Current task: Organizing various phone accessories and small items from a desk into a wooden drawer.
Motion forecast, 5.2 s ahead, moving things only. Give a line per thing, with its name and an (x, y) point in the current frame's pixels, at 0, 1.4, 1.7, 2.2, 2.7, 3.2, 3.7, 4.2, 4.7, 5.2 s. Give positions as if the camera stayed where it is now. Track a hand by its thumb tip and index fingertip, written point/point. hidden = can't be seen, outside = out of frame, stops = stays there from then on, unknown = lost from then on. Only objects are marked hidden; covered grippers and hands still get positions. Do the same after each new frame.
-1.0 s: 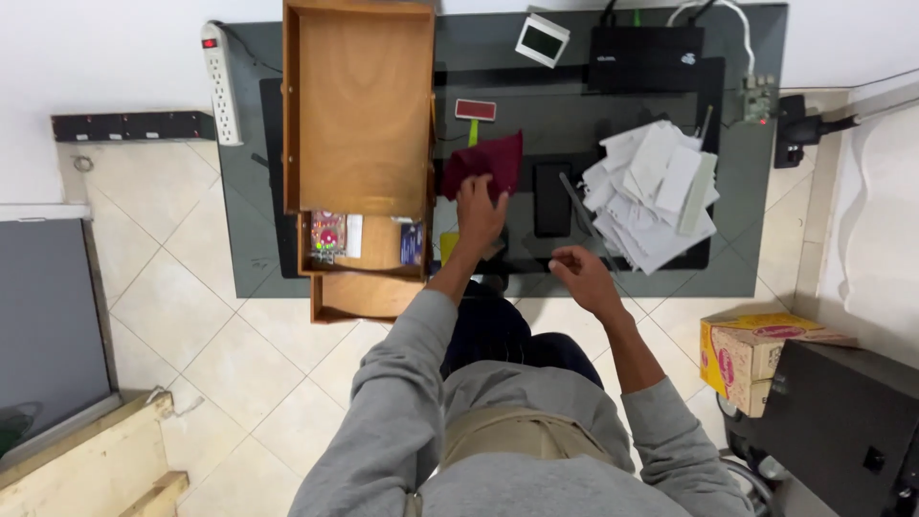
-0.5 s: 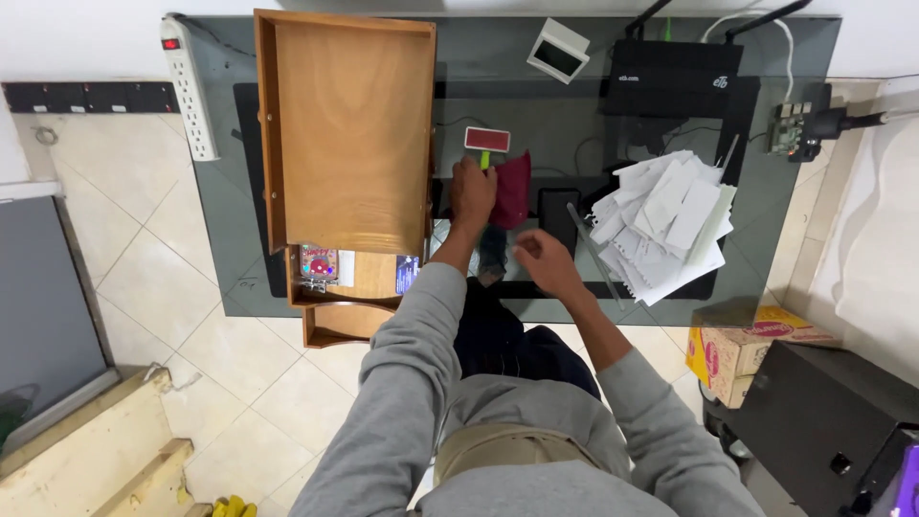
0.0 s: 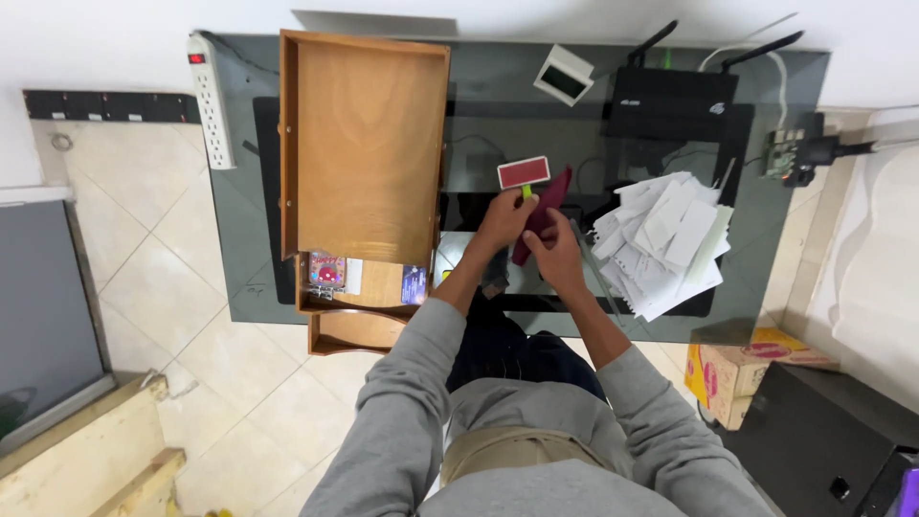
maroon cloth: (543, 213) (534, 463) (477, 498) outside (441, 502) (411, 492) outside (396, 505) (372, 494) outside
red brush with lime green handle: (526, 185) outside outside outside outside outside outside outside outside outside
left hand: (533, 198)/(534, 211) outside outside outside outside outside outside outside outside outside
right hand: (526, 228)/(551, 211) outside outside outside outside outside outside outside outside outside

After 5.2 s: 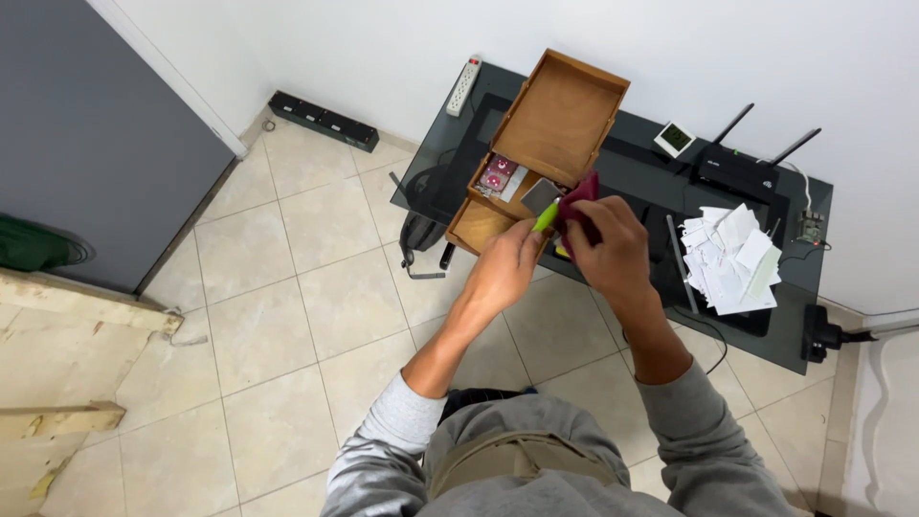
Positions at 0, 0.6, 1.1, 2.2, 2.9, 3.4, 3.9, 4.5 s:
maroon cloth: (579, 203) (545, 213) (539, 234) (631, 190) (621, 145) stops
red brush with lime green handle: (547, 211) (503, 211) (505, 218) (522, 179) (509, 188) (498, 183) stops
left hand: (537, 231)/(540, 220) (486, 230)/(498, 224) (492, 232)/(507, 236) (514, 190)/(524, 199) (505, 196)/(508, 201) (491, 189)/(491, 195) (472, 196)/(480, 184) (470, 192)/(478, 184)
right hand: (573, 215)/(574, 204) (529, 219)/(533, 211) (511, 242)/(507, 235) (640, 184)/(644, 178) (511, 203)/(509, 213) (488, 197)/(489, 201) (491, 187)/(495, 186) (486, 189)/(500, 185)

